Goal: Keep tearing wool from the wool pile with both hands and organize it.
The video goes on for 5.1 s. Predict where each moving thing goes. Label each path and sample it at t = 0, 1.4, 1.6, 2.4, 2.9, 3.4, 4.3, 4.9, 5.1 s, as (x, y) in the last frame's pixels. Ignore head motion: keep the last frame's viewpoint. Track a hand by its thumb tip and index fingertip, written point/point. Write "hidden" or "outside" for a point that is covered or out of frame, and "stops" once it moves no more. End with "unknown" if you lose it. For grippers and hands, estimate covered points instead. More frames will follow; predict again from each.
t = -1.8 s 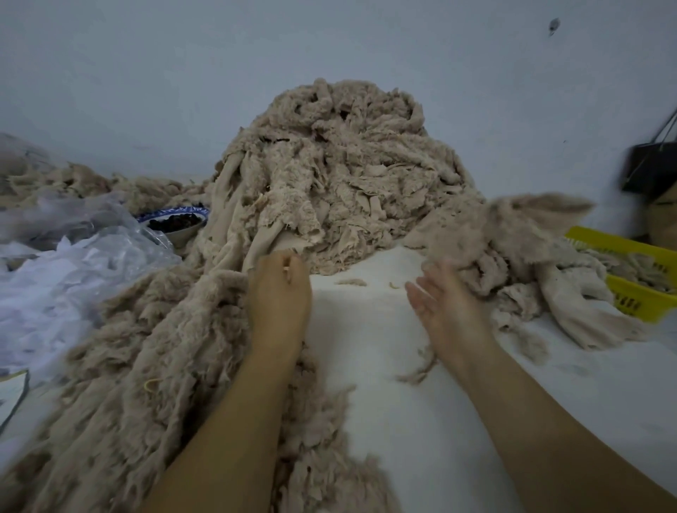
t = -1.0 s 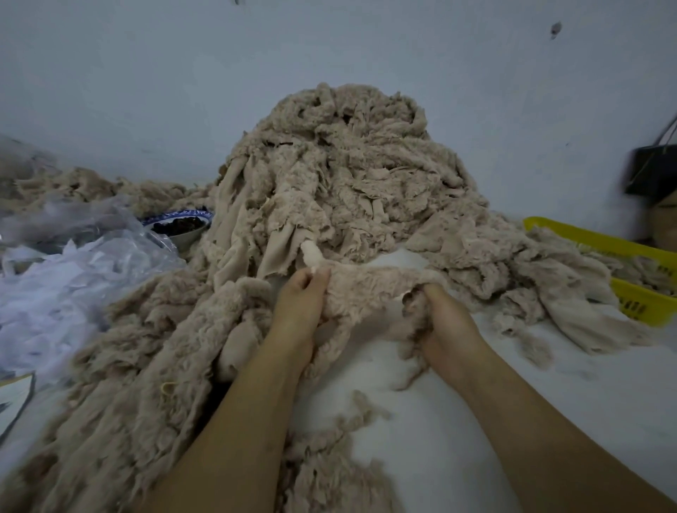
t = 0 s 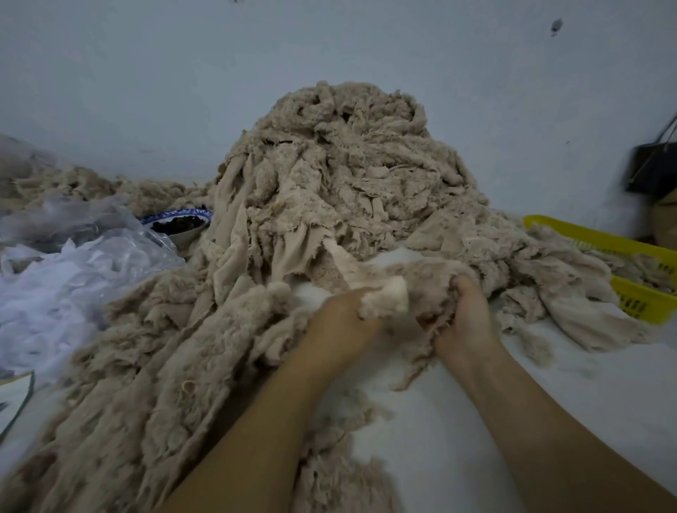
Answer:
long ragged beige wool strip: (407, 296) (360, 326) (363, 321) (364, 288) (371, 300) (337, 293) (371, 311) (375, 311) (374, 300)
left hand: (380, 307)/(391, 302) (361, 262)/(383, 290) (353, 263)/(376, 300) (244, 266)/(261, 241) (272, 252)/(295, 240) (310, 248)/(331, 237) (303, 258)/(322, 295) (358, 273)/(359, 256) (344, 263)/(357, 258)
right hand: (437, 275)/(415, 270) (352, 297)/(349, 296) (362, 301)/(358, 320) (453, 264)/(434, 275) (457, 269)/(452, 285) (358, 316)/(364, 319) (443, 273)/(424, 277) (403, 273)/(387, 285) (412, 274)/(388, 284)

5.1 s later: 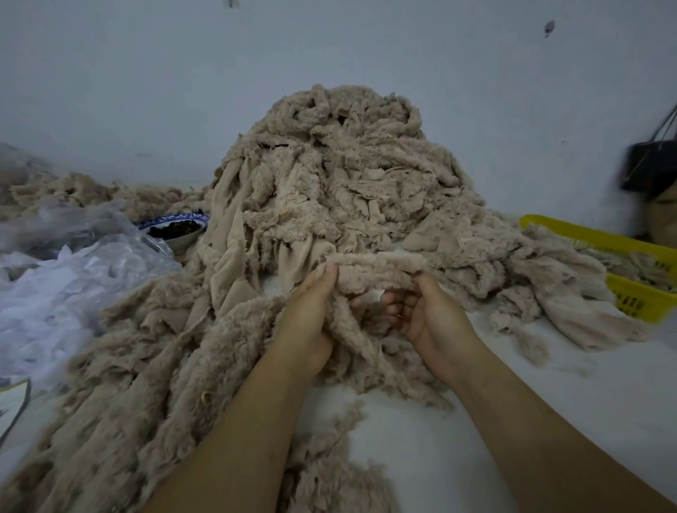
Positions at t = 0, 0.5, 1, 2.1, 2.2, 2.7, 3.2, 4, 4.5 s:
small beige wool piece: hidden hidden hidden (328, 283) (345, 277) (303, 282) (356, 292) (336, 292) (394, 297)
long ragged beige wool strip: (370, 301) (378, 308) (371, 313) (371, 325) (381, 330) (353, 340) (367, 350) (364, 345) (364, 356)
left hand: (339, 265)/(353, 260) (366, 274)/(367, 284) (374, 279)/(375, 274) (304, 242)/(338, 258) (380, 273)/(375, 284) (280, 256)/(300, 264) (362, 286)/(374, 309) (323, 266)/(354, 276) (382, 269)/(391, 282)
right hand: (408, 275)/(384, 285) (421, 260)/(400, 275) (392, 259)/(361, 275) (395, 270)/(378, 283) (394, 270)/(383, 294) (381, 275)/(358, 311) (371, 275)/(371, 280) (379, 274)/(396, 315) (395, 282)/(390, 286)

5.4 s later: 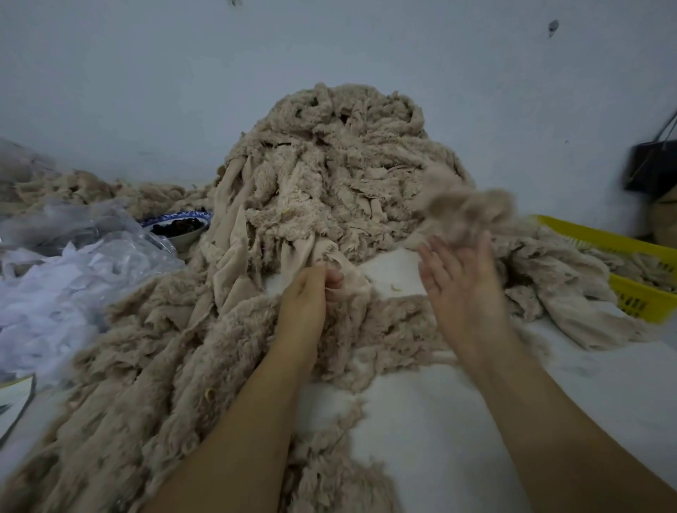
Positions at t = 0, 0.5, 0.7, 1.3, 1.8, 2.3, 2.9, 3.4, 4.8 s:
small beige wool piece: (465, 206) (496, 225) stops
long ragged beige wool strip: (370, 330) (365, 318) (376, 309) (369, 313) (364, 311) (380, 310) (352, 297) (354, 297) (322, 303)
left hand: (321, 265)/(341, 279) (322, 310)/(325, 322) (302, 311)/(311, 307) (308, 278)/(313, 295) (344, 263)/(351, 289) (377, 296)/(384, 285) (305, 251)/(331, 254) (300, 258)/(329, 252) (266, 273)/(270, 260)
right hand: (475, 235)/(438, 235) (393, 293)/(395, 308) (404, 268)/(393, 281) (410, 273)/(405, 301) (380, 275)/(368, 298) (401, 262)/(371, 276) (390, 293)/(390, 307) (379, 287)/(362, 303) (371, 317)/(377, 326)

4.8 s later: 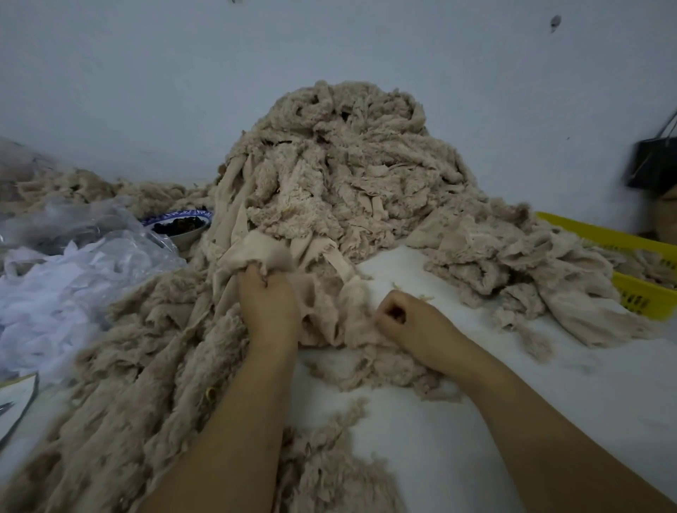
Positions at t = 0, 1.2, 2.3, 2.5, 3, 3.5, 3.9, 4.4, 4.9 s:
long ragged beige wool strip: (323, 301) (392, 306) (369, 285) (369, 287) (393, 305) (357, 326) (355, 316) (368, 311) (367, 341)
left hand: (267, 271)/(271, 258) (359, 290)/(367, 276) (315, 265)/(310, 291) (326, 268)/(312, 295) (385, 305)/(380, 339) (332, 265)/(346, 262) (329, 272)/(334, 256) (323, 285)/(327, 254) (385, 290)/(389, 322)
right hand: (372, 315)/(378, 324) (402, 261)/(378, 273) (420, 268)/(420, 285) (437, 255)/(434, 272) (445, 251)/(430, 245) (388, 271)/(395, 318) (402, 262)/(388, 284) (408, 256)/(378, 273) (392, 270)/(361, 295)

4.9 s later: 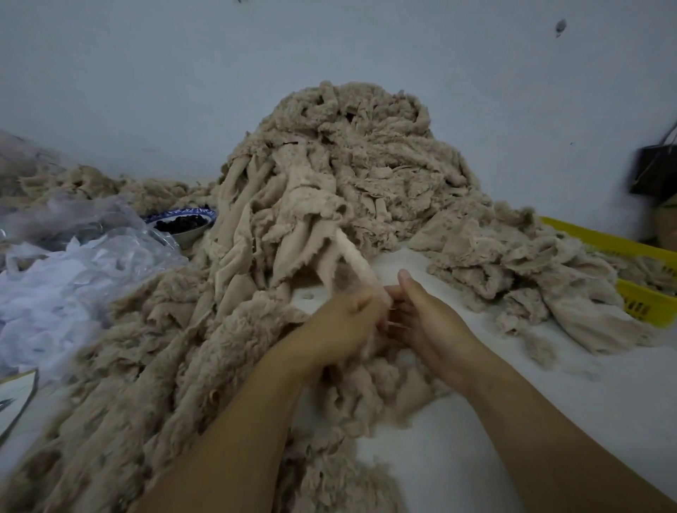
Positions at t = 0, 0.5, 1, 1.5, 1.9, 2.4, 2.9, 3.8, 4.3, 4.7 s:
long ragged beige wool strip: (370, 344) (386, 353) (347, 322) (369, 350) (371, 349) (341, 351) (357, 348) (373, 314) (376, 327) (332, 307)
left hand: (389, 293)/(393, 325) (425, 320)/(424, 358) (303, 274)/(325, 271) (417, 329)/(418, 369) (401, 309)/(411, 330) (278, 259)/(277, 265) (318, 264)/(330, 264) (254, 248)/(268, 251) (318, 264)/(323, 273) (317, 253)/(339, 257)
right hand: (397, 272)/(365, 297) (400, 269)/(399, 296) (327, 342)/(363, 362) (372, 305)/(373, 325) (396, 266)/(378, 283) (331, 328)/(341, 361) (372, 303)/(359, 334) (446, 271)/(460, 289) (431, 273)/(432, 290) (324, 349)/(359, 361)

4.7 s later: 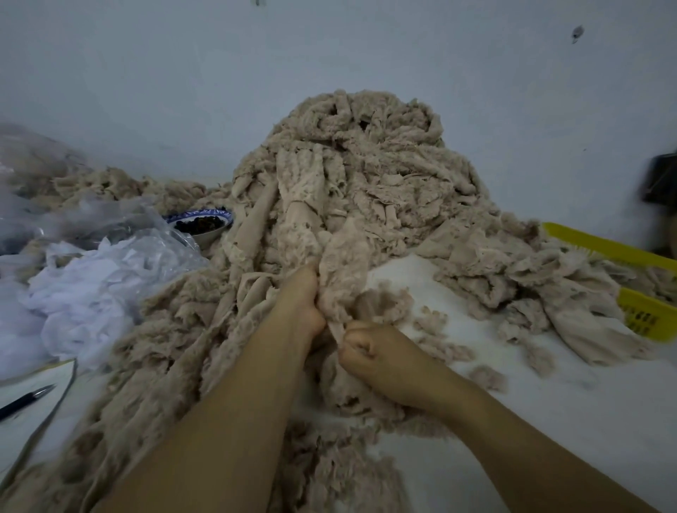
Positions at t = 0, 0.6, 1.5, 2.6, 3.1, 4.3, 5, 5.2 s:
long ragged beige wool strip: (344, 312) (338, 304) (378, 321) (387, 318) (358, 309) (398, 315) (395, 321) (394, 323)
left hand: (330, 260)/(351, 265) (359, 329)/(351, 346) (323, 294)/(339, 315) (345, 282)/(363, 271) (320, 274)/(337, 264) (386, 292)/(383, 302) (364, 283)/(380, 286) (366, 285)/(382, 292)
right hand: (336, 351)/(368, 363) (346, 264)/(328, 244) (463, 276)/(455, 262) (427, 284)/(402, 288) (385, 288)/(377, 290) (433, 277)/(401, 271) (446, 273)/(416, 257) (441, 271)/(412, 271)

